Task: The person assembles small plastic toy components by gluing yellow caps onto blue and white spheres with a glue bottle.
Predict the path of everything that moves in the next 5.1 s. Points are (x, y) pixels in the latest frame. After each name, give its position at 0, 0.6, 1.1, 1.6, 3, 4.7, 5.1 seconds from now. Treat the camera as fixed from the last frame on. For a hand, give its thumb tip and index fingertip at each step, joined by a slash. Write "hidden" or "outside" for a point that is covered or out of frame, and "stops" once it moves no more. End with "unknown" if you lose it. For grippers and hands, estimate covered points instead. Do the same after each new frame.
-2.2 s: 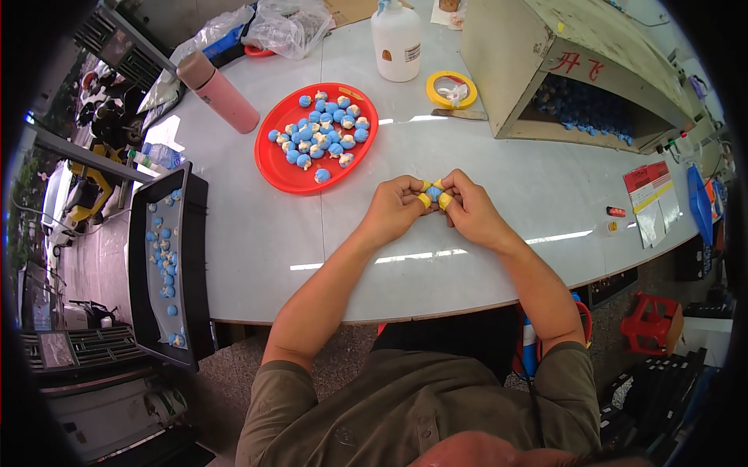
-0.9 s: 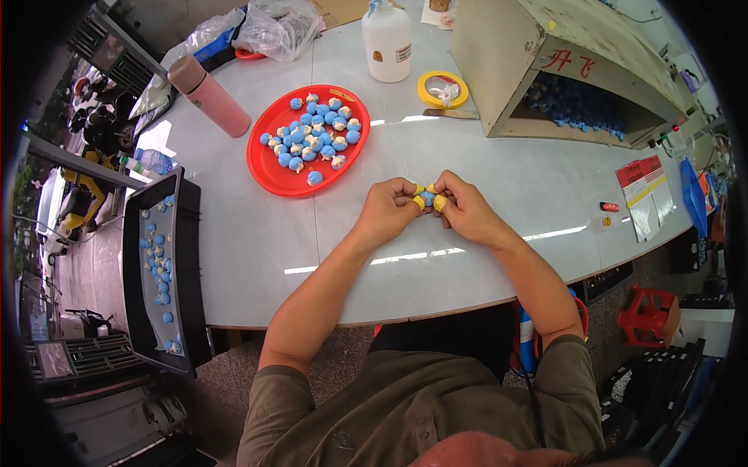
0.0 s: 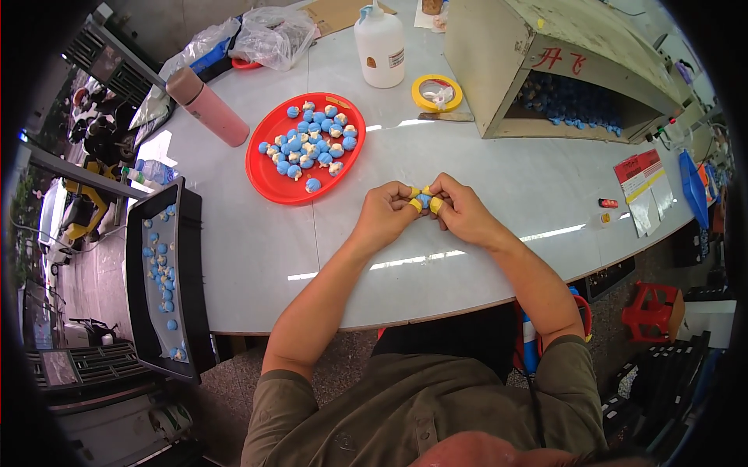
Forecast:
blue and white toy sphere: (424, 202) (423, 200) (423, 198) (425, 206) hidden (319, 177) (319, 177)
left hand: (416, 204)/(418, 195) (414, 197)/(414, 181) (415, 193)/(414, 177) (419, 190)/(426, 195) (337, 166)/(351, 149) unknown
right hand: (437, 203)/(432, 197) (433, 197)/(429, 195) (435, 205)/(427, 192) (423, 217)/(439, 196) (429, 197)/(448, 176) (528, 118)/(535, 115) (505, 144)/(508, 129)

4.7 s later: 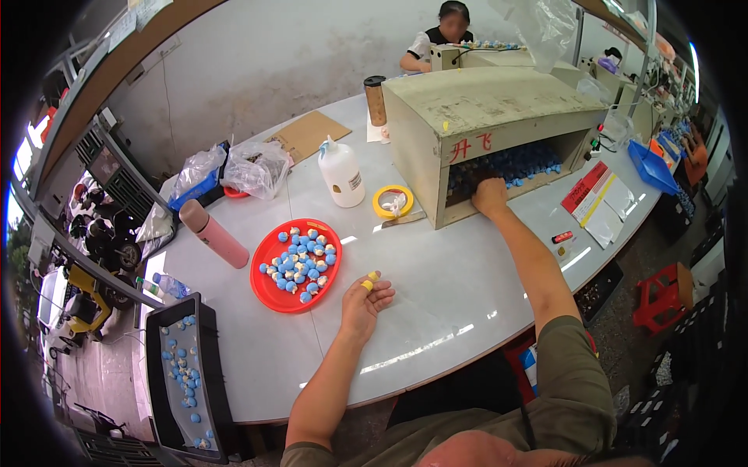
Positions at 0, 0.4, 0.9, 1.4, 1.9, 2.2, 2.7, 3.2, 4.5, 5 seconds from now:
blue and white toy sphere: hidden (449, 223) (401, 294) (390, 291) (390, 293) (399, 295) (404, 301) (403, 300) stops
small clear glue bottle: (560, 251) (560, 251) (560, 251) (566, 248) (431, 265) (428, 285) (425, 295) (423, 299) (423, 304) (441, 276)
right hand: (477, 194)/(482, 189) (456, 226)/(456, 213) (419, 303)/(408, 286) (562, 247)/(576, 244) (431, 270)/(432, 254) (422, 290)/(419, 277) (422, 298)/(422, 286) (419, 302)/(419, 290) (418, 306)/(420, 295) (434, 283)/(437, 269)

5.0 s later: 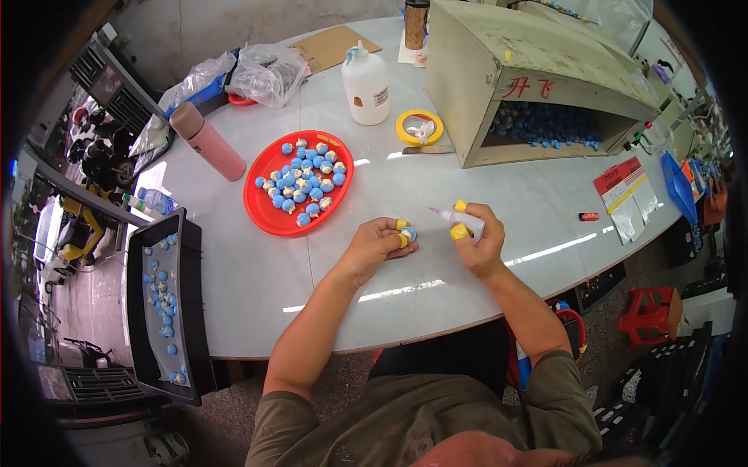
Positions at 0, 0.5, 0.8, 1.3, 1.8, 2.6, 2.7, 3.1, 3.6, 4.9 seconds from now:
blue and white toy sphere: (409, 235) (408, 230) (404, 230) (402, 233) (402, 210) (396, 212) (393, 215) (401, 217) (406, 218) (413, 223)
small blue toy cap: hidden hidden hidden hidden (432, 206) (408, 223) (406, 224) (411, 215) (416, 211) (417, 221)
small clear glue bottle: (466, 223) (588, 219) (598, 229) (588, 227) stops
left hand: (407, 236)/(409, 228) (408, 233)/(408, 222) (405, 236)/(402, 224) (402, 236)/(399, 225) (403, 211)/(401, 203) (397, 211)/(393, 206) (395, 213)/(392, 208) (395, 217)/(398, 210) (399, 218)/(403, 209) (411, 227)/(411, 214)
right hand: (453, 229)/(460, 213) (579, 215)/(586, 214) (592, 224)/(601, 226) (512, 143)/(516, 141) (437, 204)/(432, 193) (419, 229)/(413, 214) (416, 231)/(411, 215) (413, 223)/(417, 210) (420, 215)/(420, 206) (428, 227)/(424, 212)

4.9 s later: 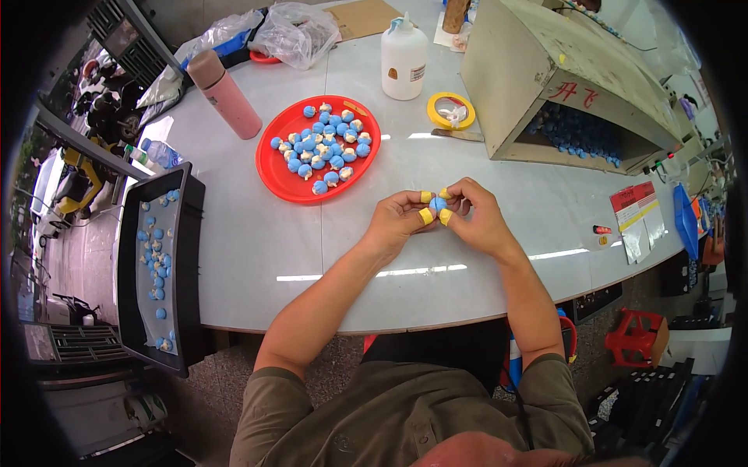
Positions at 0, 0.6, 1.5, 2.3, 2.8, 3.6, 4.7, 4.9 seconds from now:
blue and white toy sphere: (435, 207) (435, 210) (431, 211) (423, 219) (430, 218) (425, 199) (427, 212) (428, 212)
left hand: (433, 211)/(434, 196) (436, 213)/(438, 201) (425, 197)/(429, 204) (424, 207)/(428, 212) (426, 203)/(430, 211) (423, 194)/(425, 195) (425, 215)/(426, 207) (427, 211)/(427, 206)
right hand: (450, 213)/(449, 197) (449, 210)/(451, 203) (434, 197)/(440, 212) (433, 202)/(438, 216) (436, 204)/(443, 218) (443, 197)/(443, 197) (441, 214)/(436, 210) (440, 215)/(436, 210)

